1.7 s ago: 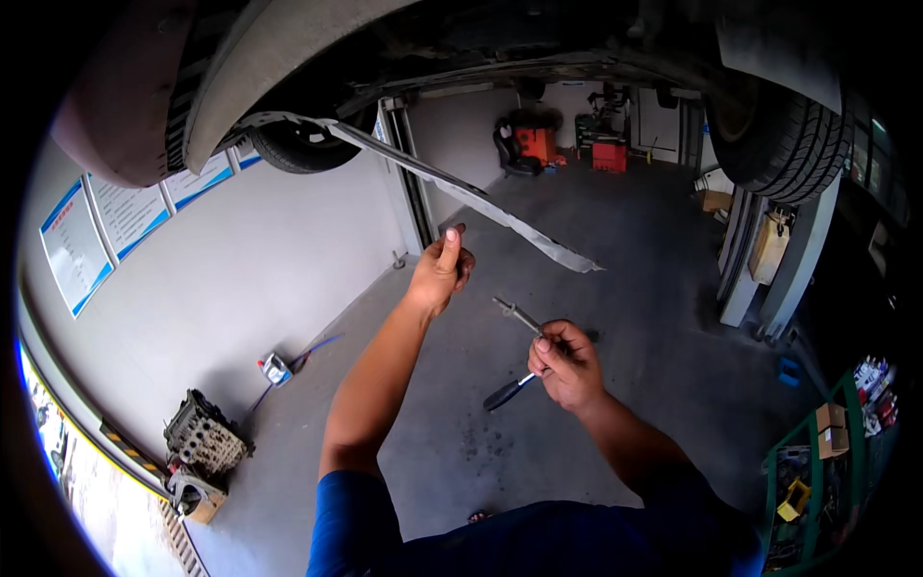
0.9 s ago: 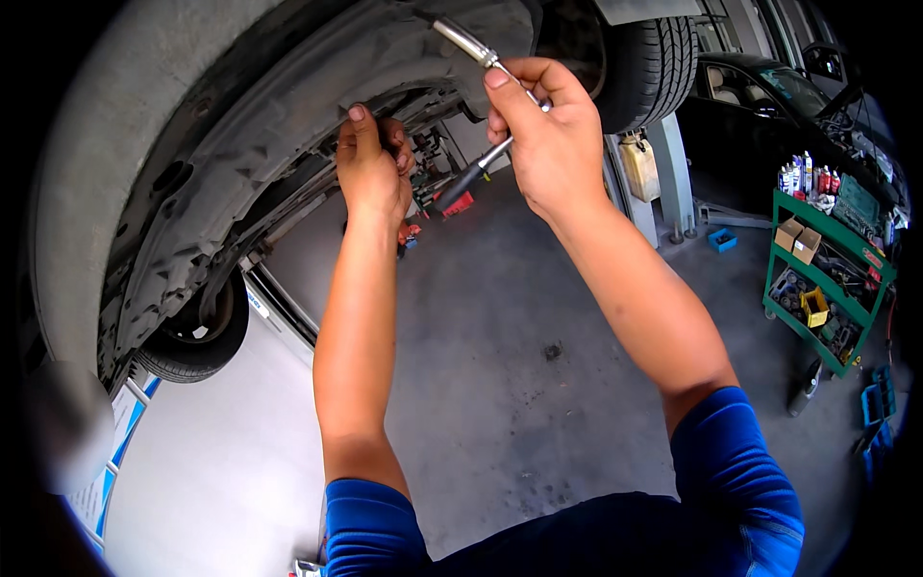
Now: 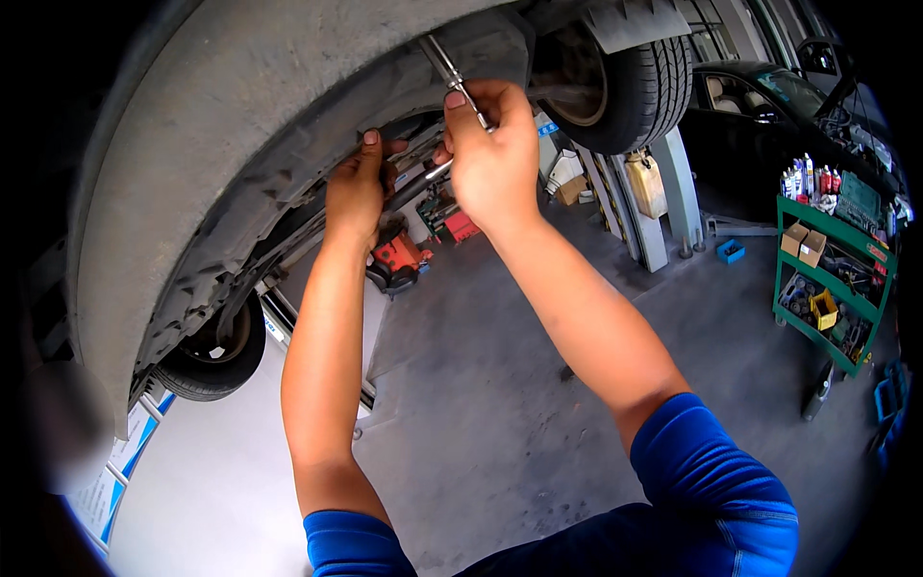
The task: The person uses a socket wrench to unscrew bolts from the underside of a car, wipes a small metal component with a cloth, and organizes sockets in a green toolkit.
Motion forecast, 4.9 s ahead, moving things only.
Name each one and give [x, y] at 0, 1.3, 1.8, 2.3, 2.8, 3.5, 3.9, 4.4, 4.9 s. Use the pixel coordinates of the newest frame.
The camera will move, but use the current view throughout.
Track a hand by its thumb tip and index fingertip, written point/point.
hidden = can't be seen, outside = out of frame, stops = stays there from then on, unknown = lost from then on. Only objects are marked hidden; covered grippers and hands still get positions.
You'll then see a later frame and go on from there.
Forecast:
ratchet socket wrench with black handle: [464, 110] [515, 109] [486, 127] [521, 115] [514, 118] [519, 115] [537, 101] [504, 112] [509, 116]
gray plastic underbody shield: [288, 180] [289, 192] [287, 189] [276, 203] [276, 199] [279, 202] [276, 190] [284, 178] [274, 195]
left hand: [371, 129]/[399, 146] [459, 49]/[469, 78] [447, 53]/[459, 81] [456, 43]/[470, 72] [457, 44]/[455, 68] [449, 47]/[448, 75] [467, 47]/[480, 75] [425, 55]/[434, 76] [450, 49]/[451, 74]
right hand: [450, 100]/[456, 100] [517, 90]/[466, 114] [513, 100]/[468, 131] [529, 102]/[475, 117] [530, 114]/[483, 122] [481, 112]/[469, 132] [518, 92]/[471, 121] [477, 99]/[449, 127] [467, 116]/[462, 129]

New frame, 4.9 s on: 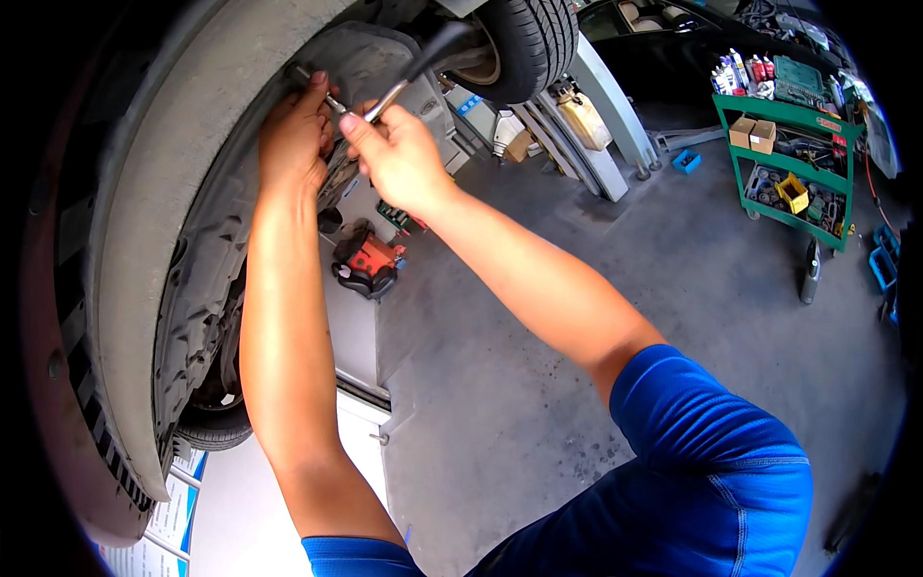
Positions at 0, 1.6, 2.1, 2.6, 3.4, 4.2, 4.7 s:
ratchet socket wrench with black handle: [382, 104] [385, 96] [329, 126] [366, 112] [381, 103] [348, 107] [339, 101]
gray plastic underbody shield: [224, 231] [222, 229] [218, 232] [205, 282] [210, 245] [218, 229] [215, 227]
left hand: [319, 70]/[329, 88] [306, 71]/[318, 89] [314, 67]/[321, 81] [301, 69]/[312, 95] [315, 68]/[321, 88] [305, 68]/[304, 98] [306, 66]/[315, 84]
right hand: [344, 118]/[348, 129] [365, 88]/[344, 126] [329, 133]/[352, 118] [359, 85]/[340, 121] [355, 103]/[349, 125] [337, 110]/[350, 118] [330, 121]/[354, 113]

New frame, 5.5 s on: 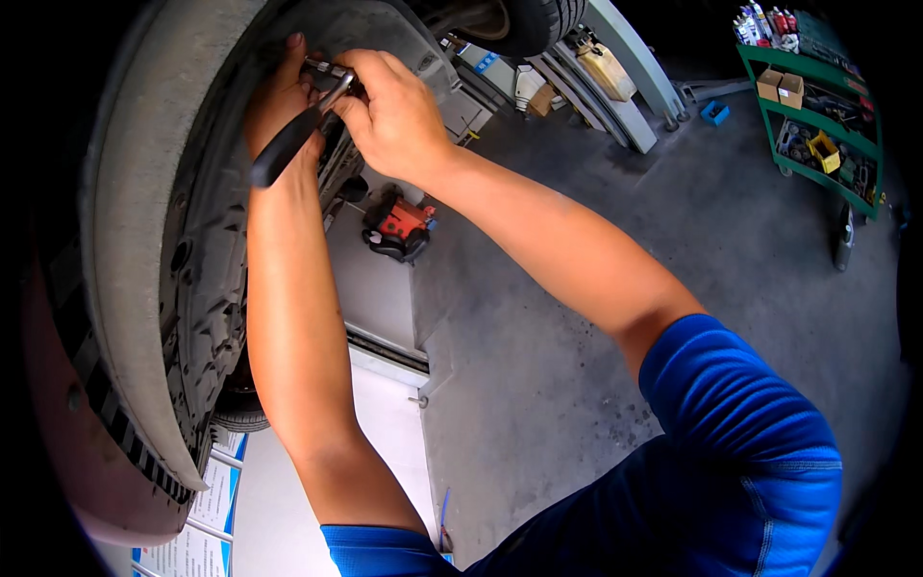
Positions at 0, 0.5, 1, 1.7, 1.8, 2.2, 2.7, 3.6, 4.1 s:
ratchet socket wrench with black handle: [329, 98] [321, 76] [349, 77] [343, 72] [353, 77] [347, 76] [331, 81] [321, 80] [352, 74]
gray plastic underbody shield: [224, 224] [223, 211] [215, 221] [215, 221] [210, 221] [206, 221] [209, 223] [210, 225] [206, 231]
right hand: [333, 72]/[333, 96] [326, 91]/[341, 83] [346, 57]/[328, 106] [319, 91]/[346, 85] [321, 94]/[345, 93] [312, 100]/[334, 95] [321, 82]/[335, 102] [317, 74]/[320, 102] [328, 64]/[316, 103]

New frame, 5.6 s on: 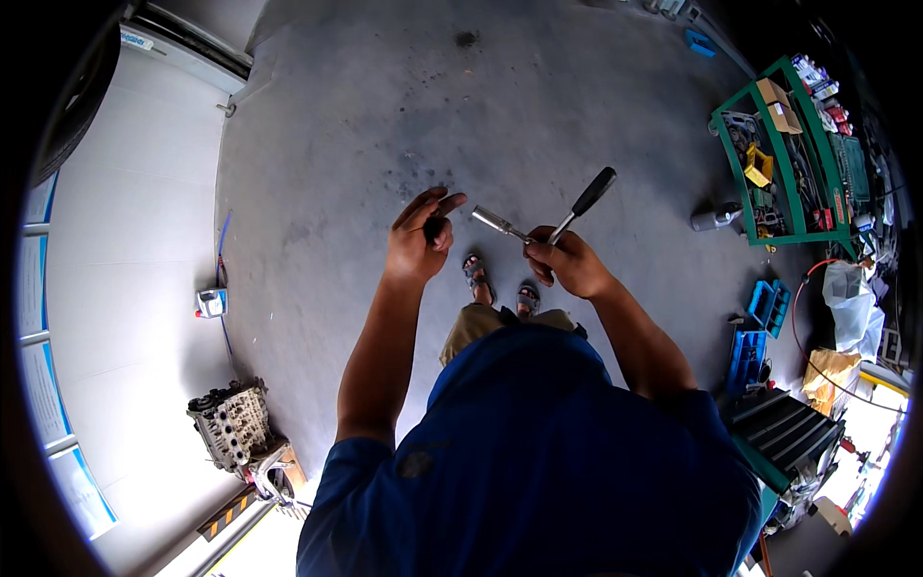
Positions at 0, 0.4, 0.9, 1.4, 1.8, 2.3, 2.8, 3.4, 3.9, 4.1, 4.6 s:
ratchet socket wrench with black handle: [555, 234] [542, 238] [368, 292] [314, 287] [271, 173] hidden hidden hidden hidden hidden hidden
small dark bolt: hidden [452, 220] [300, 288] [247, 279] [213, 149] hidden hidden hidden hidden hidden hidden
left hand: [429, 204]/[442, 191] [441, 207]/[462, 194] [291, 277]/[299, 262] [245, 265]/[244, 255] [205, 133]/[209, 128] unknown
right hand: [531, 247]/[531, 259] [519, 254]/[518, 264] [358, 296]/[363, 293] [305, 293]/[311, 298] [262, 179]/[269, 185] unknown

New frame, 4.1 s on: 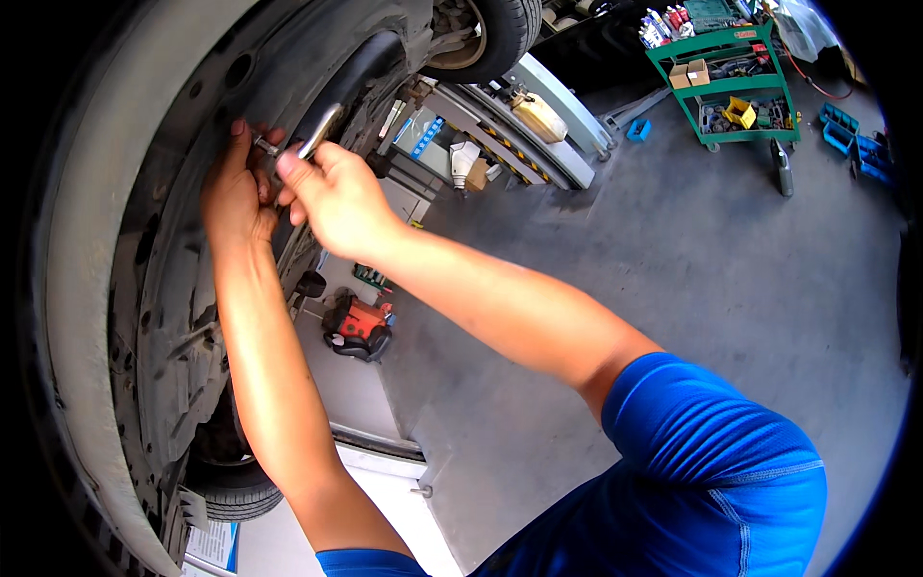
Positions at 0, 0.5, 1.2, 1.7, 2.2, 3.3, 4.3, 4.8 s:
ratchet socket wrench with black handle: [310, 144] [290, 158] [300, 155] [293, 152] [310, 150] [318, 131] [308, 139] [319, 132]
left hand: [242, 122]/[260, 129] [239, 128]/[248, 150] [260, 134]/[280, 141] [262, 178]/[269, 147] [265, 127]/[287, 126] [249, 113]/[261, 114] [264, 102]/[272, 112] [259, 104]/[277, 111]
right hand: [283, 159]/[280, 172] [285, 162]/[287, 166] [321, 116]/[288, 175] [287, 155]/[304, 170] [319, 119]/[294, 173] [282, 161]/[305, 147] [296, 158]/[307, 129] [292, 150]/[301, 143]

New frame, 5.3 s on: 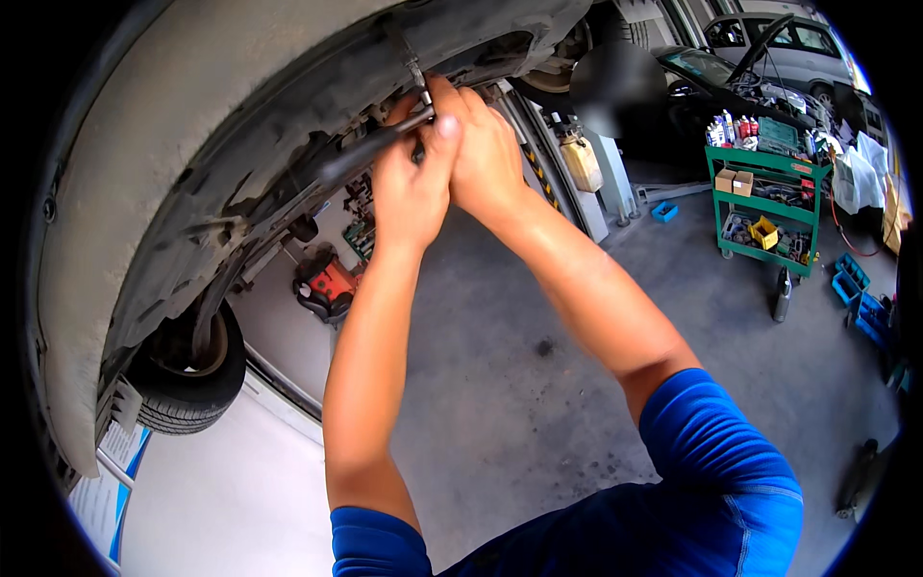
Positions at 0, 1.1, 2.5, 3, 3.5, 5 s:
ratchet socket wrench with black handle: [411, 123] [411, 123] [395, 121] [383, 130] [375, 131] [390, 119]
left hand: [442, 124]/[439, 106] [445, 80]/[458, 77] [433, 80]/[442, 79] [429, 81]/[437, 68] [423, 88]/[424, 75] [431, 77]/[416, 72]
right hand: [431, 123]/[435, 78] [402, 34]/[408, 50] [378, 41]/[387, 48] [367, 78]/[386, 46] [383, 57]/[404, 38] [383, 47]/[398, 38]

